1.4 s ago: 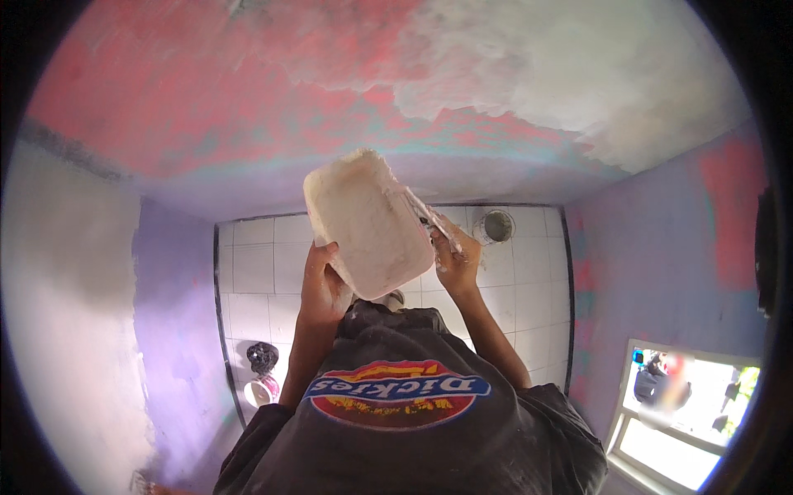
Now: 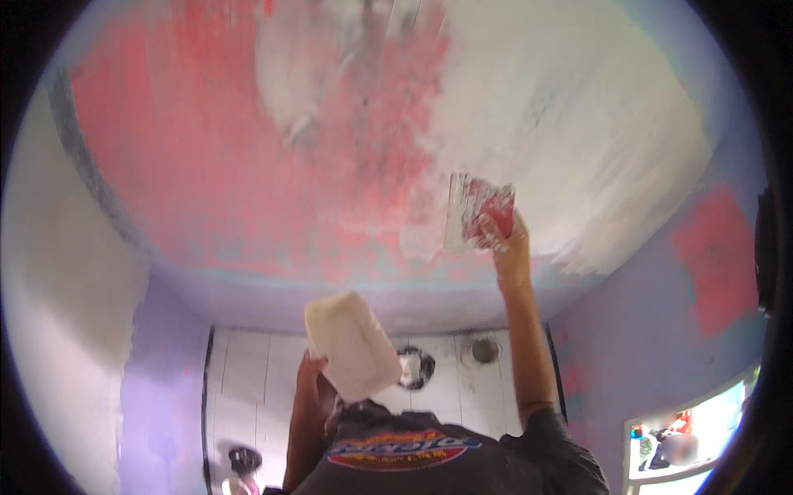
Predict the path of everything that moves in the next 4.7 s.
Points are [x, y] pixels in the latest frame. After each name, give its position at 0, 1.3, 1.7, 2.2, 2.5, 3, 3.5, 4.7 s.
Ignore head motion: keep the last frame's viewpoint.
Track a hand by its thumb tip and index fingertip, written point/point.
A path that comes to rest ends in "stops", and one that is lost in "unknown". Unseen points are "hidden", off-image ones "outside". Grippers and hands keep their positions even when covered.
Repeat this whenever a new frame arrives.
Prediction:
pale pink plastic putty tub: [352, 346] [299, 332] [289, 334] [290, 335] [292, 328] [281, 331] [279, 333] [290, 341]
red putty scraper: [478, 213] [384, 196] [468, 18] outside [409, 144] [421, 46] outside [394, 242]
left hand: [324, 358]/[333, 338] [272, 341]/[288, 328] [263, 342]/[278, 327] [262, 345]/[277, 329] [266, 338]/[277, 325] [252, 344]/[266, 327] [252, 345]/[267, 328] [262, 353]/[277, 335]
right hand: [490, 212]/[490, 207] [403, 206]/[392, 183] [479, 52]/[474, 25] [484, 7]/outside [426, 160]/[415, 134] [437, 79]/[426, 52] outside [401, 258]/[402, 244]

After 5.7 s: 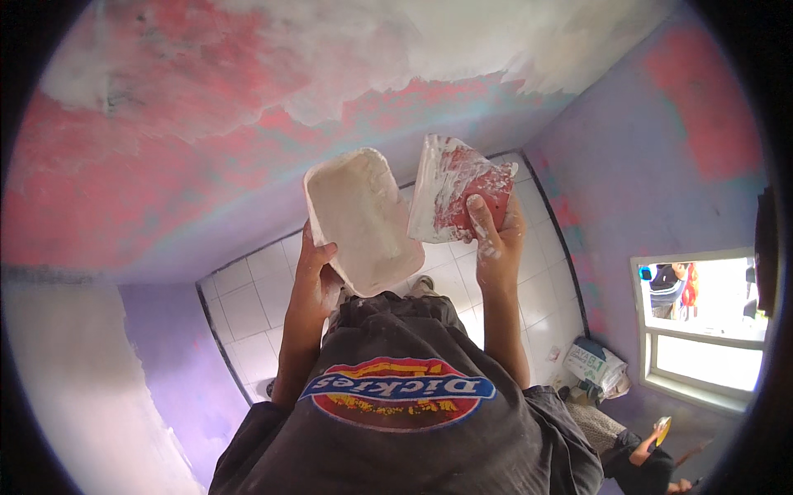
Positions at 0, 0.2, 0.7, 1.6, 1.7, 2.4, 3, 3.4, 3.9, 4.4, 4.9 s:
pale pink plastic putty tub: [363, 223] [380, 228] [389, 223] [459, 197] [461, 196] [499, 219] [512, 217] [512, 214] [508, 216] [506, 206] [496, 201]
red putty scraper: [460, 191] [461, 186] [434, 182] [486, 195] [475, 194] [521, 199] [521, 214] [529, 211] [518, 215] [525, 193] [516, 180]
left hand: [330, 245]/[332, 214] [354, 250]/[339, 209] [375, 243]/[350, 207] [447, 225]/[435, 186] [453, 225]/[443, 187] [493, 231]/[480, 205] [506, 237]/[492, 208] [507, 234]/[491, 206] [504, 238]/[487, 212] [505, 229]/[482, 200] [494, 226]/[475, 194]
right hand: [475, 193]/[479, 178] [473, 190]/[480, 171] [441, 197]/[446, 181] [483, 204]/[487, 189] [485, 202]/[489, 188] [525, 204]/[533, 192] [528, 223]/[532, 207] [532, 215]/[535, 199] [530, 216]/[532, 199] [530, 203]/[533, 192] [523, 191]/[526, 181]

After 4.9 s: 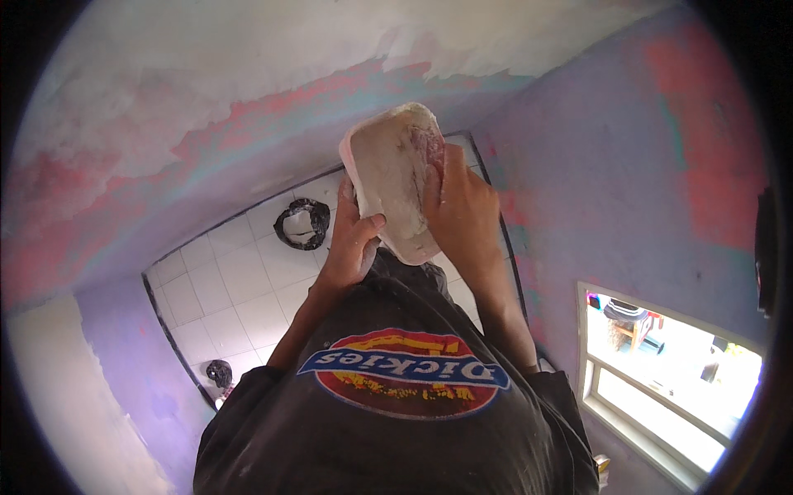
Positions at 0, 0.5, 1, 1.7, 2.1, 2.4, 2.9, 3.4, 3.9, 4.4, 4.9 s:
pale pink plastic putty tub: [395, 182] [386, 185] [373, 188] [380, 189] [395, 184] [401, 178] [456, 189] [524, 187] [527, 165] [536, 182] [538, 195]
red putty scraper: [426, 155] [429, 152] [397, 172] [392, 174] [411, 167] [451, 159] [481, 182] [553, 169] [560, 157] [559, 152] [542, 150]
left hand: [381, 220]/[369, 170] [372, 225]/[357, 172] [359, 223]/[345, 177] [367, 222]/[355, 180] [382, 215]/[371, 175] [388, 205]/[375, 172] [458, 211]/[431, 184] [528, 201]/[500, 179] [536, 185]/[501, 159] [548, 206]/[498, 171] [547, 217]/[504, 185]
right hand: [435, 171]/[443, 158] [432, 173]/[433, 152] [413, 185]/[414, 162] [402, 186]/[407, 169] [422, 181]/[429, 159] [451, 177]/[461, 159] [485, 191]/[492, 180] [560, 183]/[560, 170] [571, 151]/[565, 149] [568, 152]/[564, 148] [551, 158]/[547, 151]

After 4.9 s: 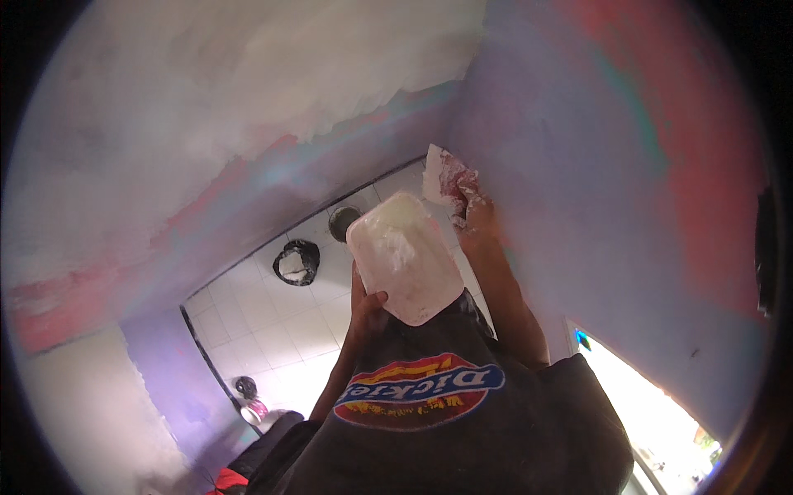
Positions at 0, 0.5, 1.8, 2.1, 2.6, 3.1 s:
pale pink plastic putty tub: [404, 257] [399, 253] [407, 305] [397, 304] [392, 290] [396, 286]
red putty scraper: [450, 181] [465, 188] [460, 182] [470, 139] [424, 143] [416, 142]
left hand: [383, 295]/[374, 247] [383, 280]/[373, 248] [397, 326]/[392, 309] [387, 321]/[382, 308] [385, 311]/[386, 314] [388, 306]/[385, 310]
right hand: [463, 189]/[462, 179] [472, 197]/[472, 192] [466, 188]/[468, 181] [464, 147]/[471, 133] [430, 157]/[428, 143] [425, 153]/[419, 139]

